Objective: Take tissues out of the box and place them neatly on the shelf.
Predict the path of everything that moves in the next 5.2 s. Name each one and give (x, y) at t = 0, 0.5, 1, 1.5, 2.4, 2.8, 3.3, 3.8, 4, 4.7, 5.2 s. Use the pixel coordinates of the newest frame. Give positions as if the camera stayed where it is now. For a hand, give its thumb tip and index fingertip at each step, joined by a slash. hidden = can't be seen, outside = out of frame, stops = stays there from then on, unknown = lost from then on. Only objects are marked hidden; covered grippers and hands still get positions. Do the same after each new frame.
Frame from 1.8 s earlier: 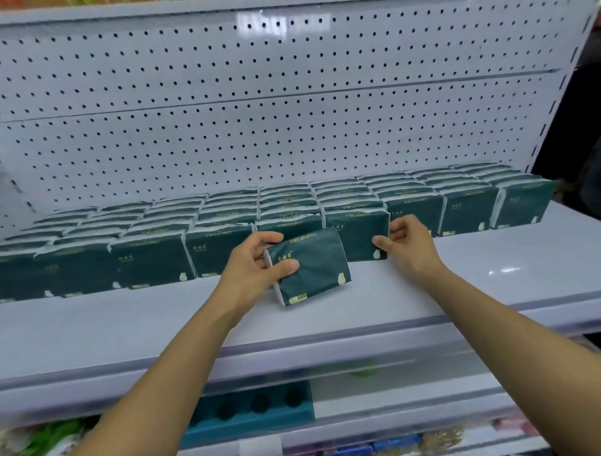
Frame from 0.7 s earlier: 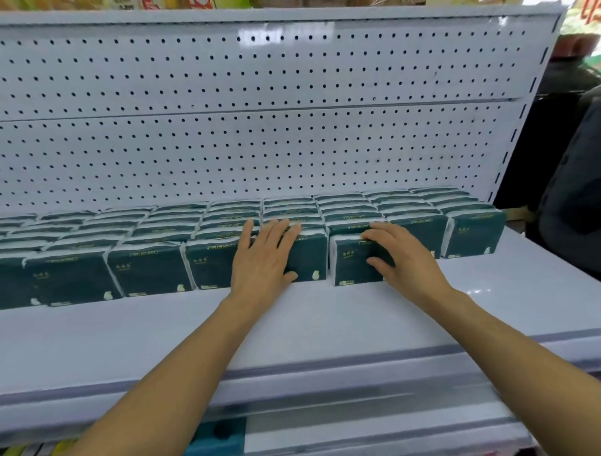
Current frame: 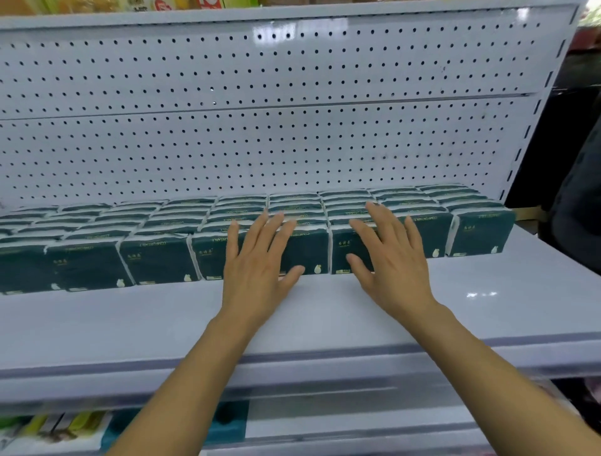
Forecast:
dark green tissue pack: hidden hidden hidden outside outside outside outside outside outside outside (274, 373)
dark green tissue pack: hidden hidden hidden outside outside outside outside outside outside outside (222, 351)
left hand: (298, 262)/(287, 221) (142, 394)/(99, 343) outside outside outside outside outside outside outside outside (218, 351)/(229, 375)
right hand: (354, 256)/(357, 226) (205, 361)/(203, 310) outside outside outside outside outside outside outside outside/(17, 424) (290, 368)/(292, 365)

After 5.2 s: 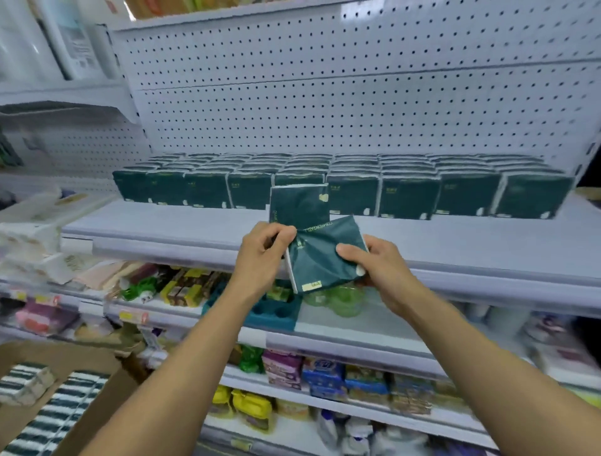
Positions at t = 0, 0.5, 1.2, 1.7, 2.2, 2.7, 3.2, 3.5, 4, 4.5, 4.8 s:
dark green tissue pack: (325, 254) (442, 228) (471, 210) (459, 206) (459, 206) (459, 206) (459, 206) (459, 206) (459, 206) hidden hidden
dark green tissue pack: (300, 207) (387, 189) (426, 192) (493, 196) (574, 198) (567, 183) (595, 175) (595, 175) hidden hidden hidden
left hand: (292, 229)/(297, 241) (373, 206)/(377, 182) (400, 200)/(405, 185) (449, 211)/(446, 188) (473, 206)/(473, 169) (465, 206)/(477, 164) (472, 210)/(474, 167) (475, 208)/(461, 173) (259, 279)/(236, 247) outside outside
right hand: (336, 248)/(337, 250) (456, 225)/(469, 218) (490, 203)/(509, 194) (475, 221)/(490, 170) (538, 234)/(540, 195) (531, 213)/(535, 174) (532, 205)/(540, 166) (513, 203)/(513, 175) (285, 265)/(278, 238) (38, 361)/(42, 330) (7, 375)/(14, 364)

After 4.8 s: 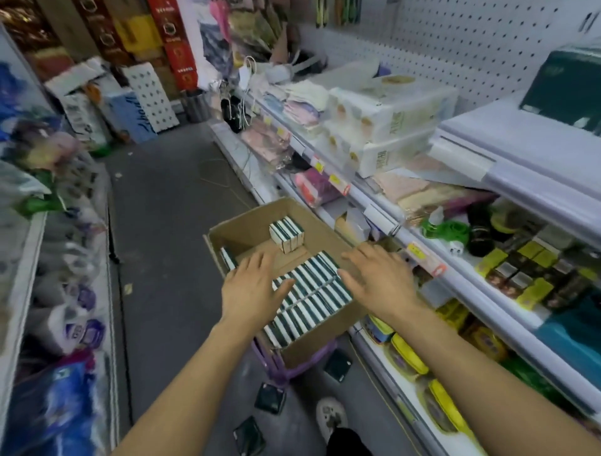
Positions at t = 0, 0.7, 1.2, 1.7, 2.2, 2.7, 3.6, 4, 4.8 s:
dark green tissue pack: (278, 238) (278, 238) (275, 236) (276, 239) (275, 216) (297, 216) outside outside (572, 30)
dark green tissue pack: (227, 260) (227, 260) (223, 263) (246, 254) (253, 224) (292, 193) (535, 68) (494, 57) (484, 55)
left hand: (292, 274)/(275, 242) (250, 244)/(238, 234) (242, 261)/(231, 240) (246, 248)/(244, 232) (262, 202)/(270, 220) (276, 188)/(287, 211) (540, 107)/(520, 127) (513, 77)/(500, 78) (476, 62)/(465, 26)
right hand: (345, 273)/(347, 261) (279, 229)/(276, 226) (278, 241)/(282, 233) (277, 236)/(285, 234) (288, 233)/(284, 220) (308, 209)/(310, 214) outside outside (585, 102)/outside

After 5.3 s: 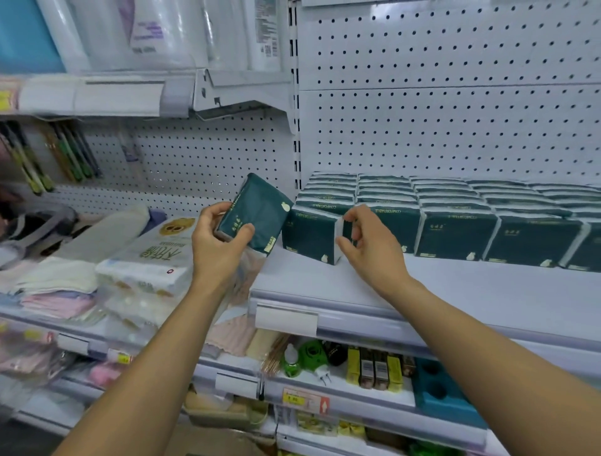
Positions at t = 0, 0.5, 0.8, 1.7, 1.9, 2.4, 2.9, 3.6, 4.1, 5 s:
dark green tissue pack: (313, 234) (335, 225) (335, 225) (325, 226) (325, 227) stops
dark green tissue pack: (255, 213) (295, 234) (338, 263) (376, 235) (375, 234) (383, 235) stops
left hand: (249, 225)/(231, 204) (281, 239)/(276, 213) (322, 249)/(312, 223) (330, 237)/(299, 200) (328, 235)/(299, 199) (331, 230)/(298, 186) (287, 371)/(261, 320) outside outside outside
right hand: (339, 234)/(347, 221) (347, 215)/(361, 199) (352, 265)/(351, 230) (385, 255)/(386, 210) (384, 251)/(387, 209) (374, 237)/(384, 204) (316, 363)/(314, 313) outside outside outside

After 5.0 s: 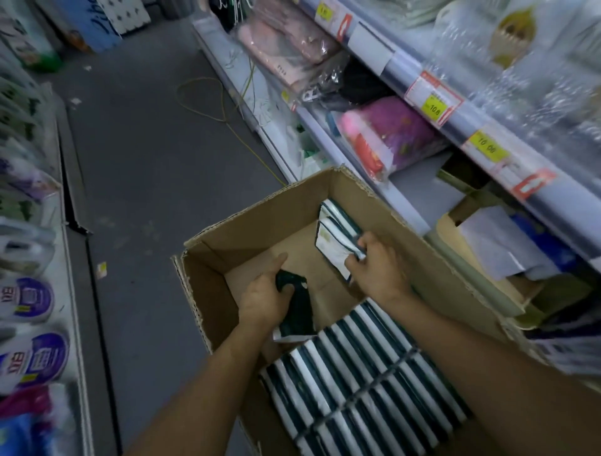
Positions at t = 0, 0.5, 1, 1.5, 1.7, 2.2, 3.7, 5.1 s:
dark green tissue pack: (338, 248) (562, 395) hidden hidden hidden hidden hidden hidden
dark green tissue pack: (294, 306) outside hidden hidden hidden hidden hidden hidden
left hand: (291, 281)/(284, 248) (421, 366)/(455, 398) unknown
right hand: (351, 253)/(358, 248) outside unknown

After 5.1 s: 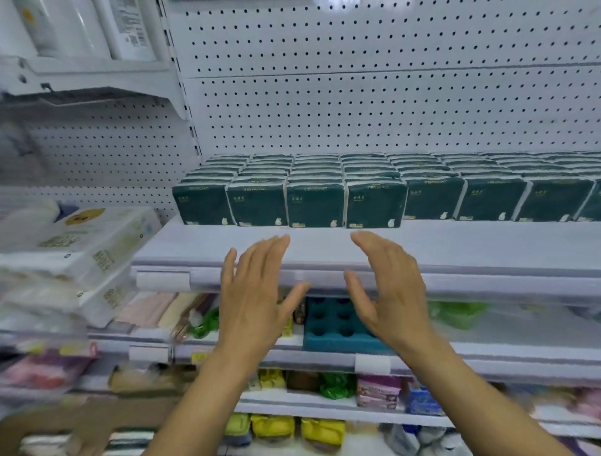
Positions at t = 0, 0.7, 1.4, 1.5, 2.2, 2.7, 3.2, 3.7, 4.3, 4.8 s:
dark green tissue pack: hidden hidden (97, 444) (97, 444) (120, 440) (113, 432) (102, 451) (213, 412) (386, 332) (465, 223)
green and white tissue pack: (43, 451) (43, 451) (43, 451) (43, 451) (34, 455) outside outside outside (379, 395) (387, 250)
left hand: (306, 280)/(284, 238) outside/(33, 451) outside outside outside/(54, 437) outside outside (193, 414)/(185, 418) (346, 315)/(339, 317) (364, 228)/(360, 224)
right hand: (351, 270)/(355, 233) (105, 447)/(116, 401) (90, 455)/(90, 439) (102, 447)/(106, 440) (137, 443)/(138, 447) (132, 425)/(136, 419) (134, 427)/(128, 436) (254, 381)/(239, 384) (401, 337)/(407, 305) (471, 225)/(479, 202)

